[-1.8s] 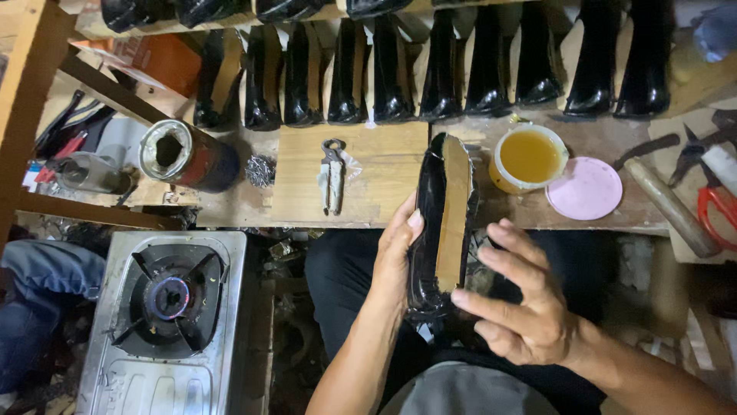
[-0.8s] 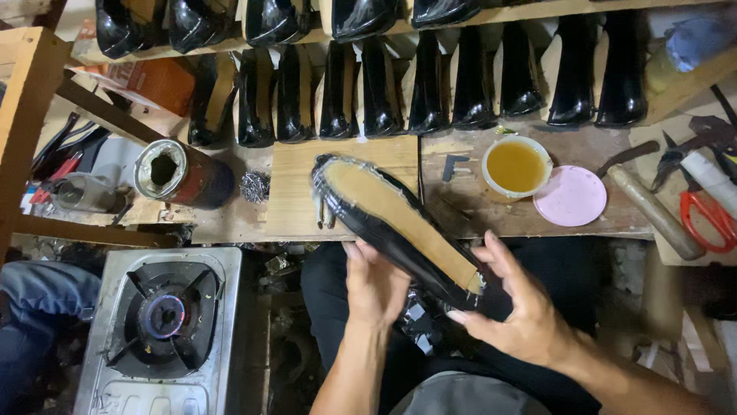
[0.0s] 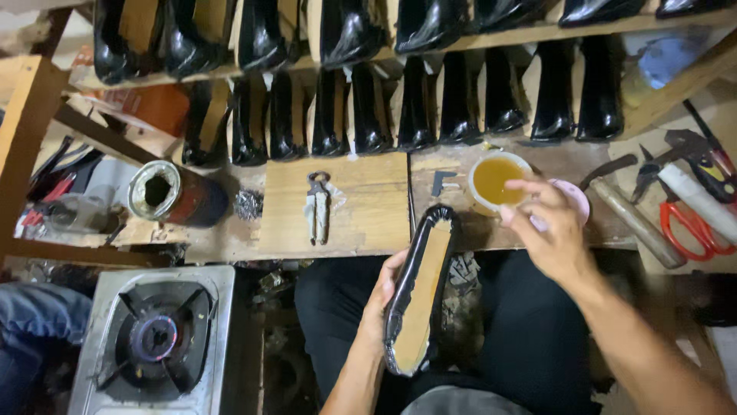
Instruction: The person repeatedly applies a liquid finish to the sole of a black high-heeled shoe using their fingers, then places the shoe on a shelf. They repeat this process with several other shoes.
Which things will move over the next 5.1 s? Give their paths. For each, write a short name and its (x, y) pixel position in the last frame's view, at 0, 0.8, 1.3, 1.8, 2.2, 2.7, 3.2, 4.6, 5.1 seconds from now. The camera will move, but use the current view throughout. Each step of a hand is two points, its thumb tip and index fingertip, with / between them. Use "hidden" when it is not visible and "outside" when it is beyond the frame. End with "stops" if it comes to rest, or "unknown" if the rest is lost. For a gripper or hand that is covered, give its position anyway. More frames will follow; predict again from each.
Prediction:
black high-heeled shoe with tan sole: (419, 290) (434, 297) (440, 297) (424, 290) (425, 286) (445, 280) (445, 269) (449, 261) (450, 256)
left hand: (390, 279)/(413, 250) (406, 289)/(425, 259) (415, 299)/(429, 262) (395, 284)/(411, 253) (394, 281)/(409, 252) (413, 281)/(427, 243) (415, 261)/(426, 234) (415, 261)/(428, 226) (416, 250)/(429, 224)
right hand: (504, 216)/(507, 224) (465, 257)/(452, 232) (474, 248)/(464, 226) (483, 211)/(487, 187) (496, 214)/(502, 202) (460, 274)/(445, 229) (452, 306)/(435, 276) (448, 309)/(431, 277) (448, 338)/(434, 318)

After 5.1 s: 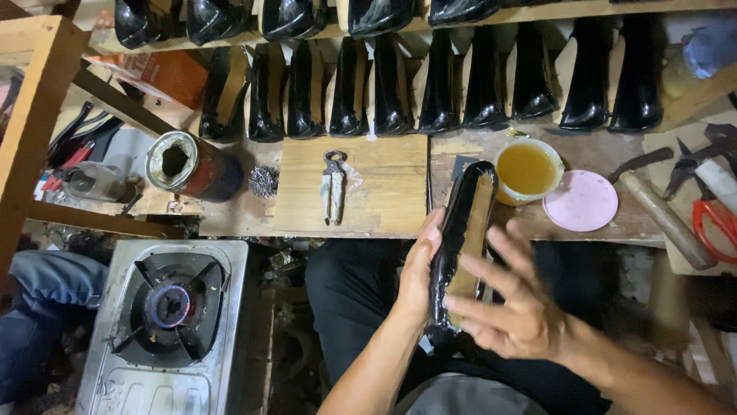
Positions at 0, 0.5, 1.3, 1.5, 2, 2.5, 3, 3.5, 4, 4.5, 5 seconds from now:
black high-heeled shoe with tan sole: (463, 244) (438, 248) (456, 236) (458, 236) (459, 244) (454, 243) (452, 235) (453, 234) (428, 248) (436, 262) (441, 248)
left hand: (428, 236)/(443, 211) (410, 235)/(428, 211) (426, 227)/(440, 204) (427, 228)/(438, 201) (428, 228)/(453, 209) (420, 222)/(451, 210) (416, 221)/(438, 197) (421, 239)/(428, 197) (386, 245)/(414, 206) (399, 264)/(421, 228) (403, 246)/(426, 213)
right hand: (456, 325)/(443, 304) (497, 205)/(511, 176) (450, 313)/(434, 281) (458, 316)/(439, 289) (457, 324)/(433, 293) (453, 333)/(435, 311) (466, 339)/(451, 316) (461, 303)/(445, 277) (512, 200)/(522, 171) (514, 223)/(506, 218) (453, 315)/(434, 297)

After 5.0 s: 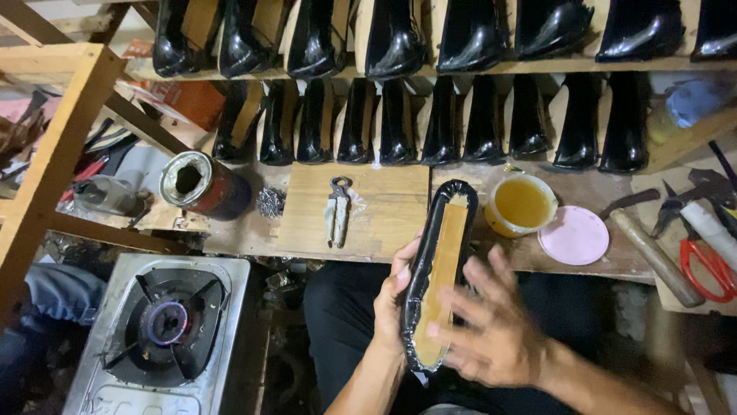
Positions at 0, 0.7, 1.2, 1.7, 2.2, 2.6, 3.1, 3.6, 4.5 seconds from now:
black high-heeled shoe with tan sole: (439, 274) (443, 274) (436, 271) (434, 276) (408, 273) (401, 304) (200, 176) (125, 3) (144, 5)
left hand: (402, 271)/(425, 240) (407, 269)/(426, 237) (405, 263)/(418, 236) (401, 277)/(415, 242) (341, 291)/(364, 235) (312, 310)/(340, 303) (157, 282)/(175, 235) (69, 34)/(95, 31) (129, 23)/(122, 25)
right hand: (450, 343)/(431, 323) (471, 286)/(461, 253) (444, 327)/(431, 294) (484, 288)/(471, 258) (490, 311)/(490, 243) (476, 290)/(470, 230) (461, 280)/(458, 240) (453, 292)/(445, 257) (446, 235)/(441, 213)

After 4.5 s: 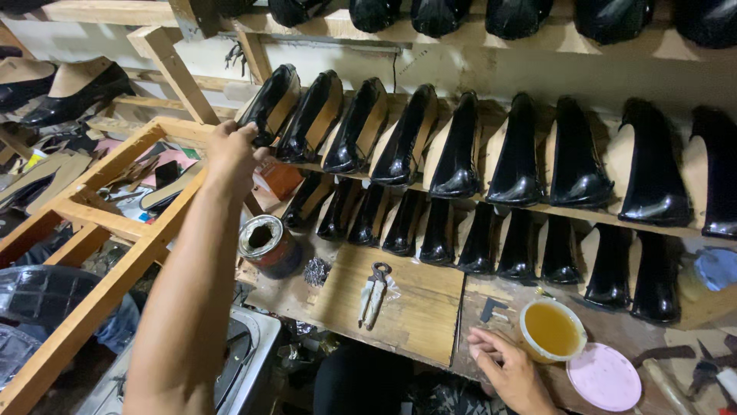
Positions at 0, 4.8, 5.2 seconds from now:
right hand: (467, 345)/(465, 321) (452, 315)/(455, 295) (450, 315)/(452, 295)

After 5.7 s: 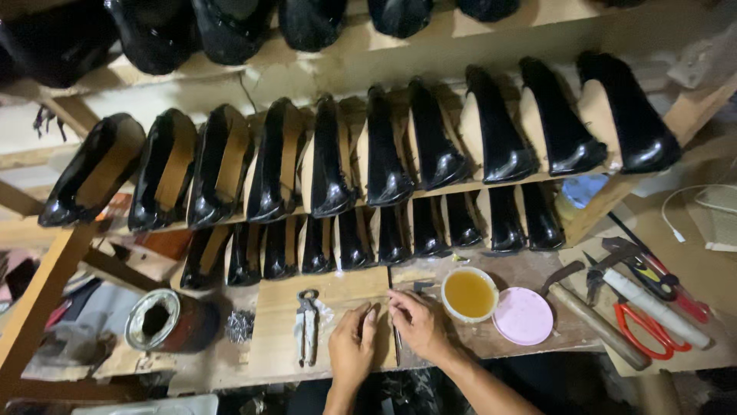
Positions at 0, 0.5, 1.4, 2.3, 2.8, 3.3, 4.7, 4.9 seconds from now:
black high-heeled shoe with tan sole: (624, 113) (624, 113) (624, 113) (624, 113) (636, 221) (528, 287) (431, 386) (439, 391)
left hand: (371, 315)/(369, 306) (363, 305)/(358, 290) (365, 312)/(364, 303) outside unknown
right hand: (391, 307)/(387, 289) (383, 315)/(380, 291) outside unknown

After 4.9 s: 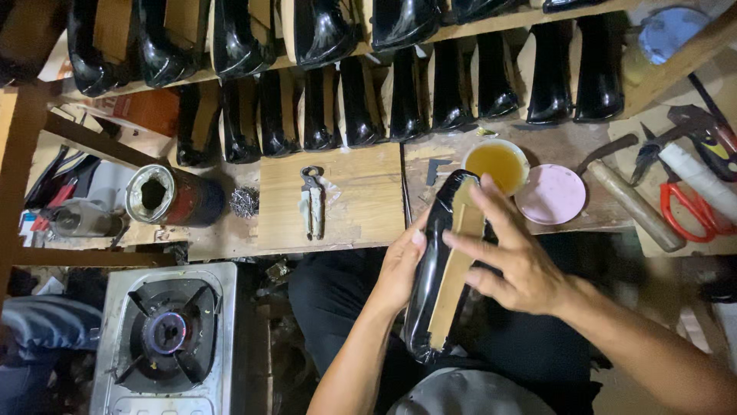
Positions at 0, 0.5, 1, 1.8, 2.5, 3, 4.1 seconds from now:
black high-heeled shoe with tan sole: (444, 265) (450, 269) (445, 273) (439, 263) (435, 246) (447, 253) (420, 238)
left hand: (421, 232)/(437, 207) (431, 242)/(441, 212) (437, 248)/(443, 217) (415, 229)/(427, 207) (411, 230)/(415, 198) (428, 237)/(427, 199) (393, 222)/(404, 191)
right hand: (466, 275)/(448, 242) (472, 259)/(457, 242) (478, 247)/(463, 226) (474, 257)/(466, 238) (495, 243)/(489, 235) (464, 264)/(450, 245) (493, 197)/(506, 178)

